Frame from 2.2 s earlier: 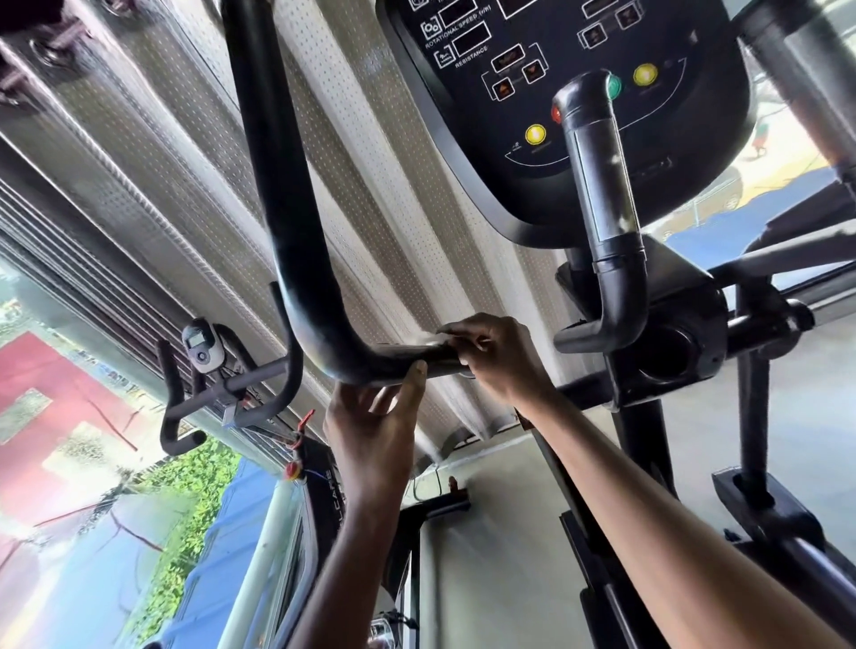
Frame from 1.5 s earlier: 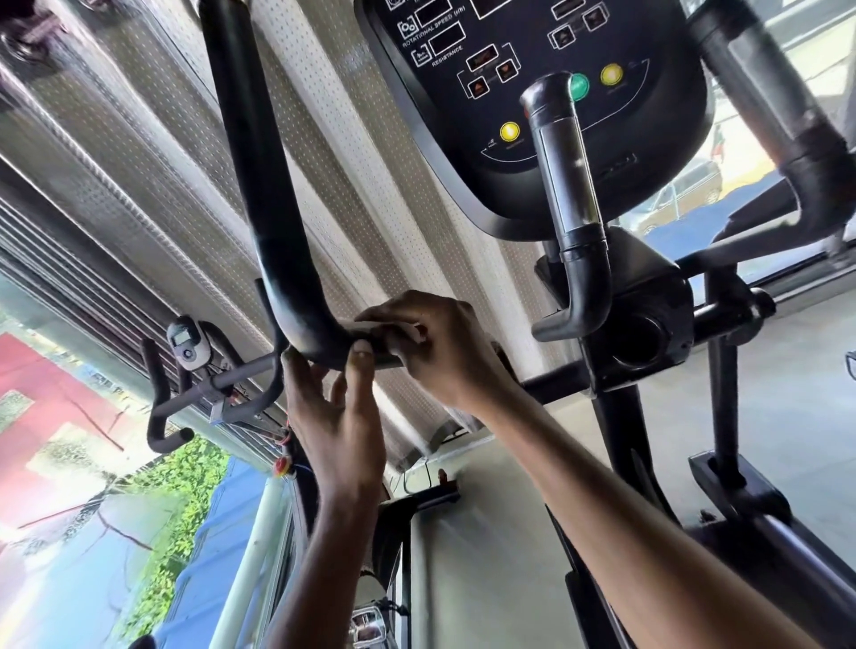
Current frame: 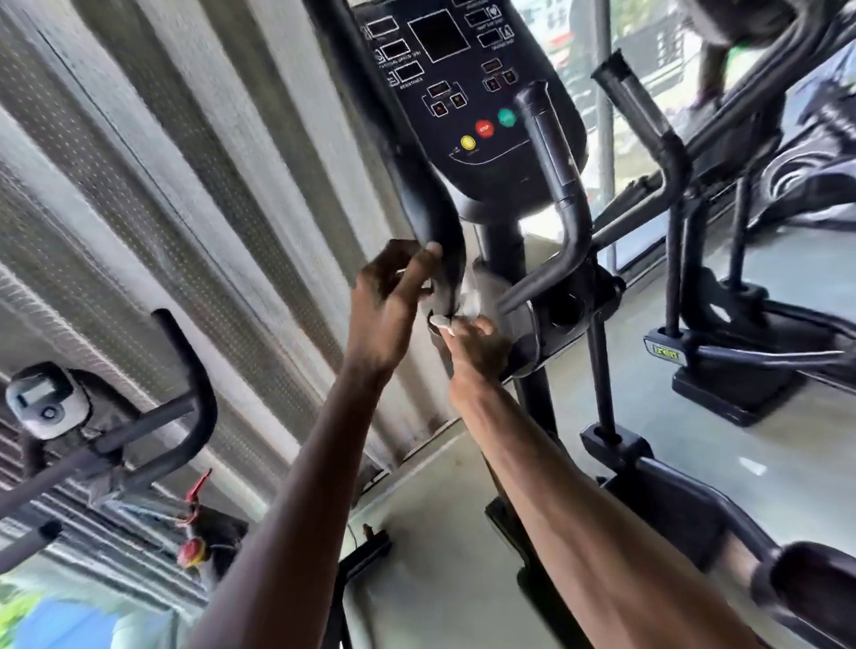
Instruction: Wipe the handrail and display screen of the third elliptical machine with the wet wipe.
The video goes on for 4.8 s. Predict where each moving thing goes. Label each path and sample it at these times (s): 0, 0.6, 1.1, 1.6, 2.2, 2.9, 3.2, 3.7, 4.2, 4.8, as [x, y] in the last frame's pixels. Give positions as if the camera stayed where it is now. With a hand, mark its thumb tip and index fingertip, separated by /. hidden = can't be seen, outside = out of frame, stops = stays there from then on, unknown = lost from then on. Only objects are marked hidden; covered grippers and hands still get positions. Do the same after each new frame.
white wet wipe: [451, 313] [449, 259] [404, 290] [403, 319] [406, 315] [408, 312] [409, 311] [403, 292] [397, 272] [402, 285]
left hand: [435, 249]/[436, 268] [375, 275]/[416, 283] [396, 312]/[417, 305] [454, 327]/[446, 304] [441, 339]/[425, 310] [438, 347]/[426, 319] [444, 340]/[423, 314] [437, 344]/[432, 332] [434, 318]/[430, 299] [437, 286]/[438, 276]
right hand: [443, 322]/[446, 324] [462, 265]/[458, 250] [418, 293]/[426, 285] [418, 320]/[424, 314] [427, 311]/[440, 311] [416, 322]/[420, 316] [404, 288]/[410, 289] [403, 316]/[412, 314] [400, 299]/[406, 291] [388, 236]/[395, 249]

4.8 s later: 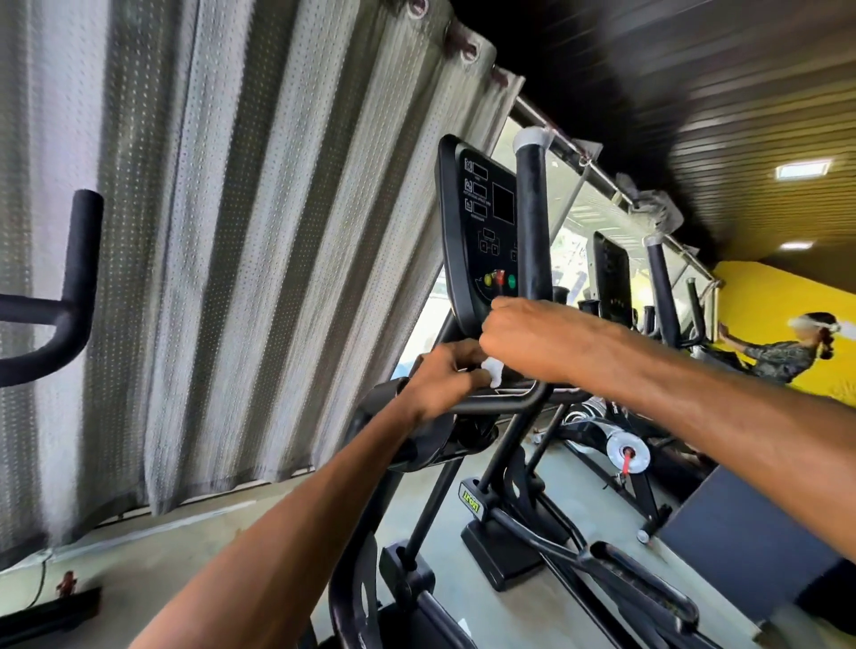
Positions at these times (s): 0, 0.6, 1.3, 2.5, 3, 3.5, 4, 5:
white wet wipe: [492, 369] [520, 270] [519, 168] [542, 179] [545, 320] [466, 389] [435, 405] [565, 447]
left hand: [482, 377]/[488, 371] [513, 295]/[526, 287] [516, 220]/[528, 213] [533, 238]/[530, 246] [522, 327]/[531, 323] [522, 359]/[513, 367] [506, 362]/[504, 362] [554, 453]/[550, 443]
right hand: [509, 333]/[504, 344] [536, 257]/[514, 254] [560, 159]/[531, 152] [552, 202]/[547, 183] [554, 338]/[560, 317] [468, 397]/[466, 384] [435, 409]/[428, 408] [572, 458]/[564, 454]

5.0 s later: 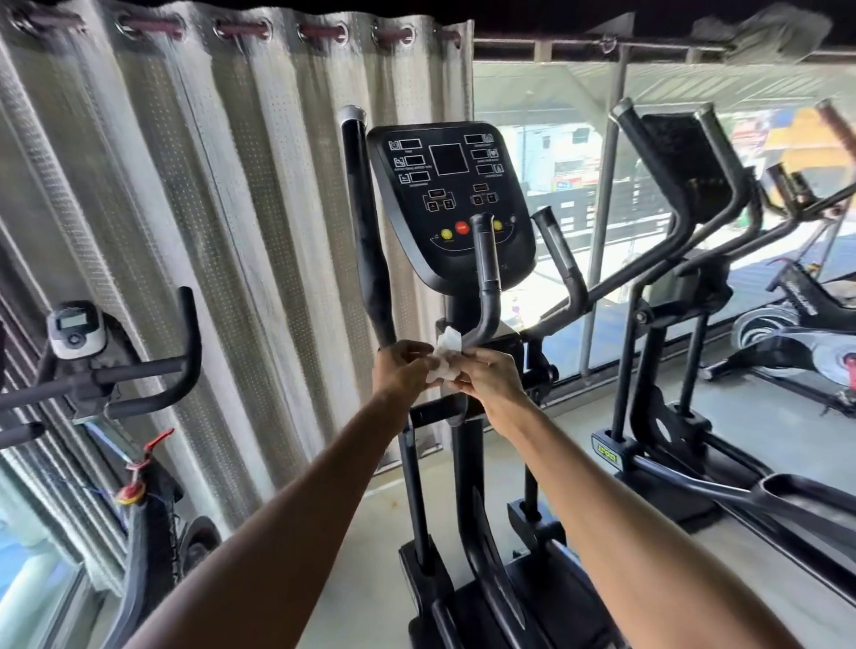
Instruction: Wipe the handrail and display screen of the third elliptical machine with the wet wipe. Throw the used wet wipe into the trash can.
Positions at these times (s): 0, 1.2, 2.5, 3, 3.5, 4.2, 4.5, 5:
white wet wipe: [445, 356] [549, 343] outside hidden hidden hidden hidden hidden
left hand: [439, 364]/[434, 357] [528, 337]/[532, 336] outside unknown
right hand: [443, 363]/[445, 363] [571, 341]/[569, 336] outside unknown

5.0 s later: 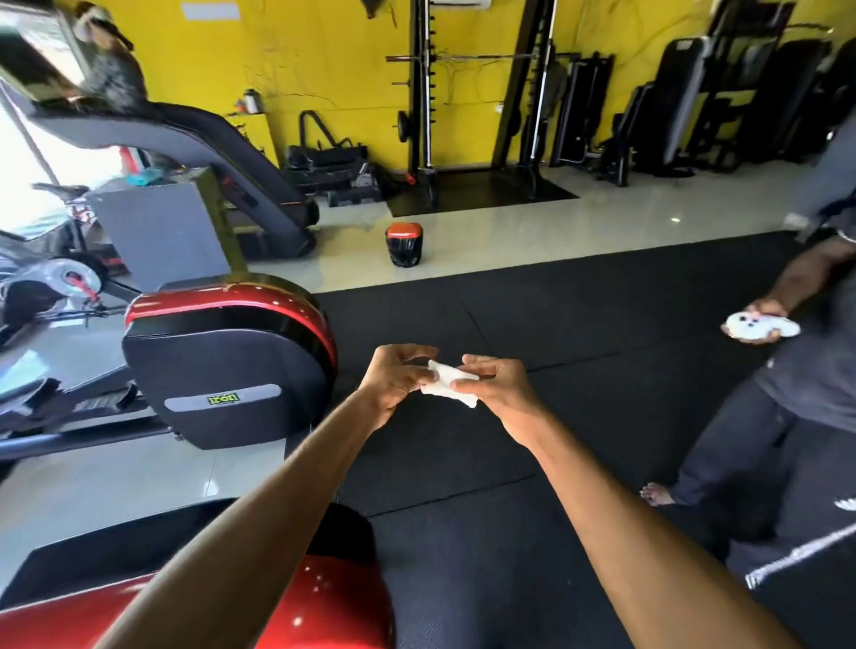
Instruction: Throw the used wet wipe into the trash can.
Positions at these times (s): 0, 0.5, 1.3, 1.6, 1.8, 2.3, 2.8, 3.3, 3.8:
white wet wipe: [451, 383] [473, 255] [469, 184] [444, 176] [434, 171] [418, 165] [407, 175] [408, 200] [407, 222]
left hand: [435, 379]/[435, 353] [456, 255]/[453, 252] [463, 188]/[463, 186] [438, 178]/[437, 176] [426, 172]/[427, 170] [411, 168]/[411, 167] [400, 178]/[399, 179] [397, 209]/[396, 208] [398, 230]/[391, 237]
right hand: [455, 382]/[459, 367] [476, 248]/[475, 248] [469, 181]/[471, 179] [444, 176]/[446, 174] [433, 169]/[434, 167] [419, 164]/[420, 163] [407, 173]/[408, 174] [409, 199]/[409, 200] [408, 220]/[409, 223]

